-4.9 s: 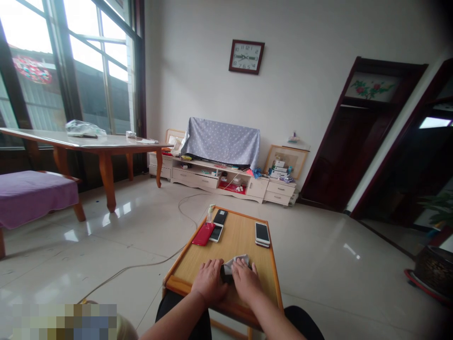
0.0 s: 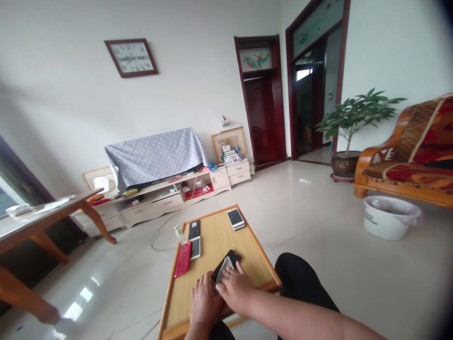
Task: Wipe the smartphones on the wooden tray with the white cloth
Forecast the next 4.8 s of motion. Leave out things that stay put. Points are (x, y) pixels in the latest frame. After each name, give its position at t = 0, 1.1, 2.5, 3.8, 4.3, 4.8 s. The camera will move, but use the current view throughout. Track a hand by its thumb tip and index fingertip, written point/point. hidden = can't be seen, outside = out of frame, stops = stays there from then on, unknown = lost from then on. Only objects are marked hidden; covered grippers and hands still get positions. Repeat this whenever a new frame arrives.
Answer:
white cloth: (225, 269) (223, 269) (226, 266) (221, 271) (217, 279) (218, 277)
right hand: (218, 283)/(218, 278) (219, 282)/(217, 276) (228, 276)/(222, 272) (219, 283)/(216, 274) (215, 293)/(210, 283) (217, 289)/(213, 280)

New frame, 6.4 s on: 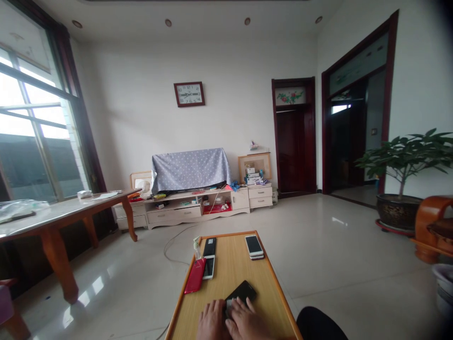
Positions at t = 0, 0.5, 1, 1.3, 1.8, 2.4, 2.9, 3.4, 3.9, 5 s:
white cloth: (231, 303) (237, 292) (242, 290) (230, 305) (227, 300) (234, 291) (229, 296) (228, 297) (227, 297) (245, 286)
left hand: (225, 324)/(226, 308) (228, 325)/(227, 306) (230, 323)/(227, 306) (226, 320)/(226, 303) (226, 319)/(223, 297) (230, 321)/(223, 297) (230, 321)/(224, 298) (229, 320)/(224, 298) (228, 319)/(225, 298) (230, 323)/(227, 301)
right hand: (230, 319)/(226, 309) (233, 302)/(229, 299) (235, 298)/(231, 297) (227, 314)/(218, 305) (227, 308)/(219, 303) (232, 296)/(227, 295) (229, 301)/(224, 297) (229, 304)/(224, 297) (227, 307)/(222, 299) (242, 294)/(239, 289)

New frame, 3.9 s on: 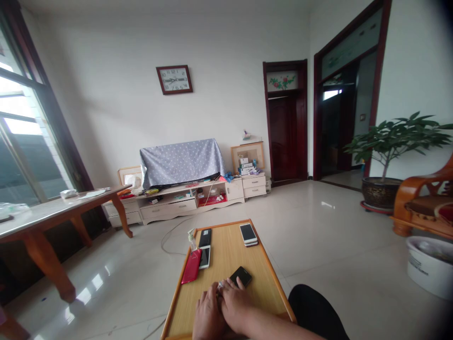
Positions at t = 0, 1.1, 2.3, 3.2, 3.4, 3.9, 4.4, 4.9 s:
white cloth: (222, 285) (238, 273) (242, 277) (234, 290) (243, 277) (241, 279) (239, 283) (239, 283)
right hand: (221, 294)/(216, 287) (236, 281)/(232, 277) (240, 283)/(236, 281) (234, 296)/(229, 291) (240, 280)/(238, 279) (238, 279)/(236, 280) (236, 284)/(233, 285) (238, 286)/(235, 283)

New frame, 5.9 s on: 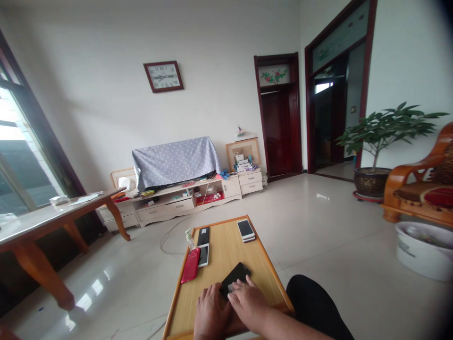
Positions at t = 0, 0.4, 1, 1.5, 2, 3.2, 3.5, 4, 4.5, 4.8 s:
white cloth: (233, 286) (228, 291) (218, 289) (217, 288) (217, 286) (222, 282) (221, 282) (234, 273) (226, 280) (223, 285)
left hand: (225, 303)/(221, 288) (221, 303)/(221, 286) (221, 304)/(215, 280) (221, 303)/(212, 277) (221, 304)/(213, 280) (223, 301)/(211, 277) (222, 301)/(212, 276) (224, 305)/(212, 276) (228, 305)/(217, 279) (228, 307)/(219, 282)
right hand: (232, 293)/(229, 289) (225, 298)/(224, 294) (217, 294)/(213, 294) (217, 290)/(214, 295) (218, 287)/(217, 292) (221, 285)/(218, 289) (221, 286)/(217, 288) (233, 273)/(230, 272) (224, 287)/(221, 284) (222, 293)/(217, 289)

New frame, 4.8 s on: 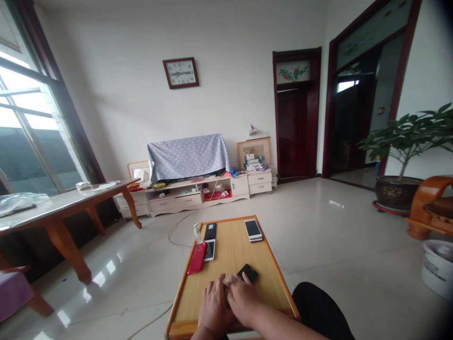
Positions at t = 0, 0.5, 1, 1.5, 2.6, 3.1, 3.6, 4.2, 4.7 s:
white cloth: (229, 280) (226, 283) (243, 267) (243, 268) (227, 282) (232, 277) (227, 286) (229, 283) (238, 273)
right hand: (228, 288)/(223, 284) (226, 291)/(220, 284) (242, 270)/(240, 267) (241, 274)/(241, 267) (229, 290)/(224, 284) (232, 284)/(228, 279) (227, 297)/(222, 286) (230, 293)/(225, 283) (237, 280)/(235, 273)

